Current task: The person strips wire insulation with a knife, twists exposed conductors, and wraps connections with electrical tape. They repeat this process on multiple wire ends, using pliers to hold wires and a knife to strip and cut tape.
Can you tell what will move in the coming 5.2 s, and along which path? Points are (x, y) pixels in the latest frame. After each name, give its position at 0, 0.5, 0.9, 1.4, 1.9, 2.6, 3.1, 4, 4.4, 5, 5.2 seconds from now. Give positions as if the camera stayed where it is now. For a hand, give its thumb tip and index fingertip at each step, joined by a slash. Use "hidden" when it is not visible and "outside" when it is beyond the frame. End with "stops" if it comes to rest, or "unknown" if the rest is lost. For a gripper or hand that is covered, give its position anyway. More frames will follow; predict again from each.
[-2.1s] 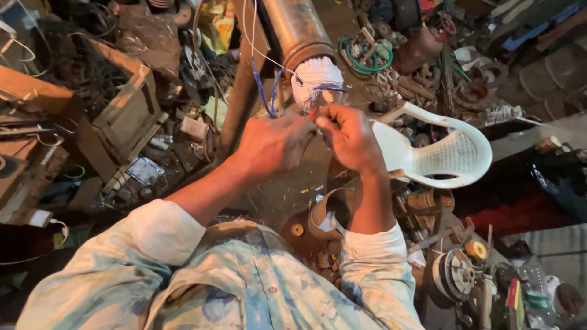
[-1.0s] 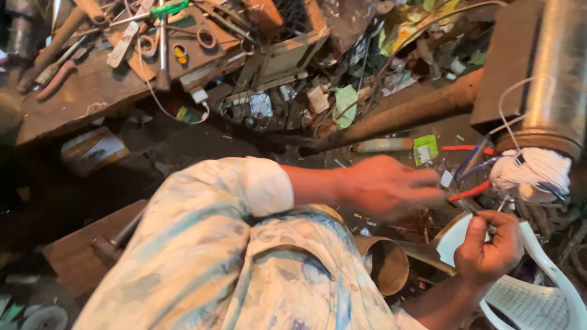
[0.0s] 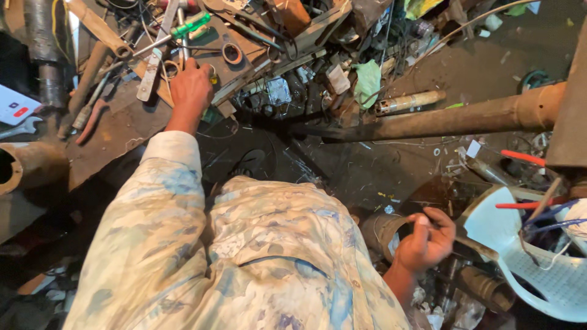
tape roll with yellow backing: (213, 79) (351, 190) (383, 220) (407, 246) (397, 222) (370, 195) (427, 238) (415, 219) (410, 212) (403, 222) (412, 239)
black tape strip: hidden hidden hidden hidden hidden hidden hidden hidden hidden (440, 243) (437, 255)
left hand: (214, 68)/(217, 60) (355, 208)/(365, 201) (416, 271)/(414, 245) (431, 282)/(430, 274) (405, 238)/(402, 237) (366, 173)/(360, 167) (335, 129)/(359, 95) (419, 222)/(410, 224) (421, 237)/(420, 233) (391, 214)/(400, 203) (416, 249)/(428, 230)
right hand: (424, 216)/(433, 210) (385, 217)/(388, 202) (423, 265)/(429, 259) (442, 294)/(452, 287) (426, 254)/(431, 237) (365, 182)/(369, 186) (426, 234)/(425, 233) (423, 241)/(451, 238) (421, 242)/(429, 240) (453, 251)/(454, 251) (450, 261)/(447, 260)

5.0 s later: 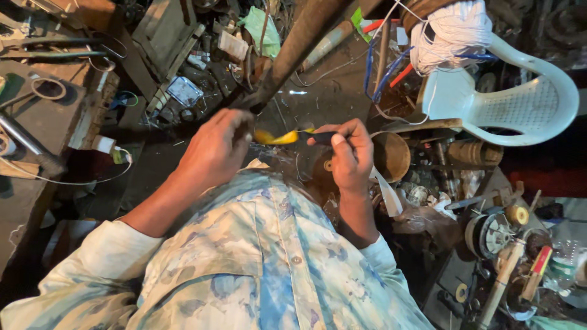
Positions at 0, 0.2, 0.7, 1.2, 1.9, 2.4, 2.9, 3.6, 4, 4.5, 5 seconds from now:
tape roll with yellow backing: (279, 138) (287, 144) (286, 148) (270, 149) hidden hidden hidden (22, 57) (34, 69) stops
black tape strip: (321, 138) (315, 150) (315, 164) (306, 163) (277, 159) (230, 140) (264, 147) (308, 156) (293, 152) (291, 162) (327, 167)
left hand: (249, 137)/(251, 120) (277, 156)/(278, 130) (286, 175)/(287, 158) (278, 171)/(271, 161) (261, 178)/(263, 164) (223, 120)/(222, 135) (82, 111)/(79, 135) outside (238, 153)/(240, 131) (282, 172)/(281, 166) (329, 168)/(328, 155)
right hand: (336, 137)/(337, 136) (328, 149)/(327, 150) (336, 163)/(336, 159) (334, 160)/(329, 153) (269, 174)/(276, 157) (230, 148)/(238, 151) (327, 148)/(325, 155) (313, 151)/(308, 154) (287, 152)/(289, 149) (291, 166)/(294, 162) (327, 167)/(327, 163)

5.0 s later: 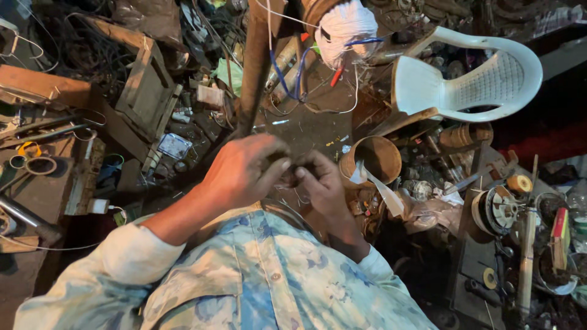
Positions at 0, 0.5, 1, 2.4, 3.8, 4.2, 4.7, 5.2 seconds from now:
black tape strip: (293, 168) (334, 135) (342, 114) (351, 113) (343, 67) (346, 95) (358, 88) (348, 81)
red-sleeved motor wire: (337, 76) (337, 76) (347, 77) (345, 73) hidden (352, 63) stops
left hand: (287, 164)/(283, 152) (332, 129)/(336, 116) (340, 118)/(345, 99) (332, 123)/(339, 109) (336, 103)/(335, 92) (332, 98)/(330, 91) (334, 105)/(344, 87) (333, 98)/(338, 82)
right hand: (298, 170)/(297, 167) (338, 130)/(336, 126) (339, 108)/(338, 101) (356, 115)/(351, 116) (349, 66)/(349, 65) (343, 94)/(354, 84) (376, 90)/(365, 84) (348, 67)/(348, 68)

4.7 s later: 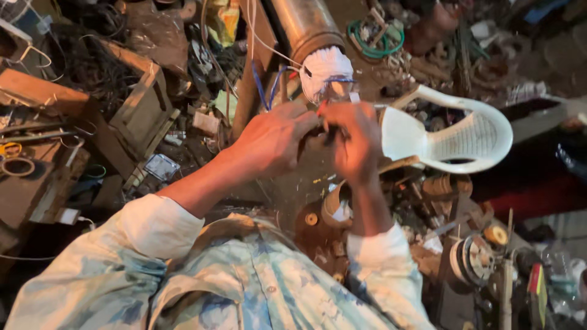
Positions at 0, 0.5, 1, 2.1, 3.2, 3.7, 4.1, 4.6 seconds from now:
black tape strip: (323, 125) (317, 119) (304, 144) (306, 138) (325, 122) (318, 133) (334, 153) (319, 109)
left hand: (302, 138)/(312, 123) (302, 132)/(307, 118) (302, 126)/(299, 120) (303, 133)/(307, 123) (304, 139)/(317, 122) (311, 123)/(308, 120) (310, 125)/(308, 114) (302, 134)/(304, 121)
right hand: (339, 128)/(328, 121) (317, 106)/(319, 108) (311, 132)/(312, 127) (325, 125)/(327, 108) (318, 107)/(317, 103) (315, 126)/(323, 118) (332, 142)/(338, 139) (330, 108)/(331, 102)

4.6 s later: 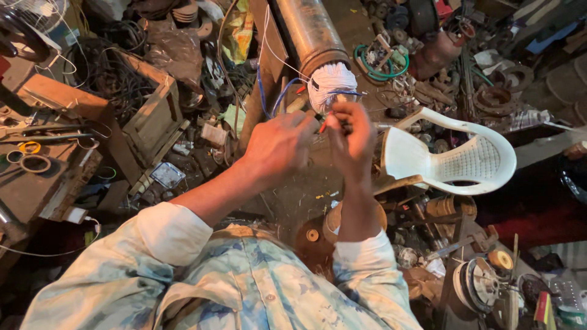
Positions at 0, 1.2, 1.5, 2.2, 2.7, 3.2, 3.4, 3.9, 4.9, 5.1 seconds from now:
black tape strip: (323, 119) (310, 171) (307, 188) (277, 175) (243, 176) (286, 141) (301, 146) (297, 157) (294, 151) (292, 152)
red-sleeved motor wire: (323, 126) (334, 124) (327, 120) (317, 116) stops
left hand: (306, 141)/(308, 129) (316, 145)/(315, 134) (314, 152)/(320, 137) (267, 174)/(267, 170) (233, 174)/(234, 154) (269, 136)/(267, 127) (277, 145)/(280, 138) (284, 152)/(295, 138) (284, 148)/(290, 134) (283, 149)/(286, 136)
right hand: (333, 119)/(335, 114) (310, 205)/(313, 208) (310, 198)/(304, 198) (277, 182)/(287, 177) (250, 195)/(248, 189) (283, 158)/(285, 145) (301, 154)/(305, 149) (304, 167)/(304, 160) (297, 155)/(299, 151) (297, 154)/(297, 154)

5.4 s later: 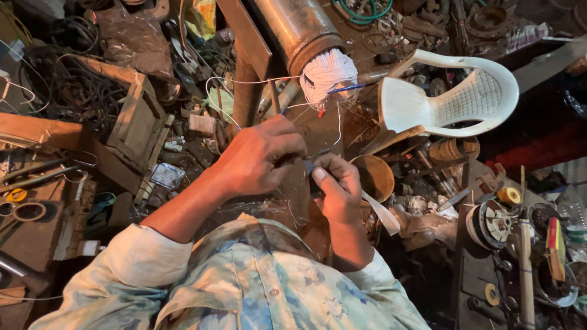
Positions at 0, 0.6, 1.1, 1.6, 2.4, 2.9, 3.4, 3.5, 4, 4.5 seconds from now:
black tape strip: (310, 171) (305, 162) (307, 139) (324, 125) (315, 144) (314, 119) (313, 144) (314, 144) (316, 127) (313, 148)
blue-sleeved motor wire: (283, 112) (279, 111) (273, 108) (274, 96) (273, 97) (277, 101) (281, 95) (282, 96) (276, 99) (280, 101)
left hand: (290, 166)/(297, 152) (290, 162)/(299, 147) (285, 160)/(293, 144) (294, 146)/(300, 132) (299, 139)/(298, 127) (304, 152)/(308, 136) (304, 142)/(303, 130) (303, 145)/(303, 132) (301, 153)/(300, 138) (299, 154)/(298, 143)
right hand: (318, 170)/(315, 172) (320, 155)/(321, 155) (326, 138)/(308, 124) (323, 123)/(323, 113) (333, 162)/(328, 155) (323, 120)/(319, 111) (320, 138)/(316, 138) (318, 148)/(316, 150) (325, 123)/(315, 113) (327, 156)/(321, 144)

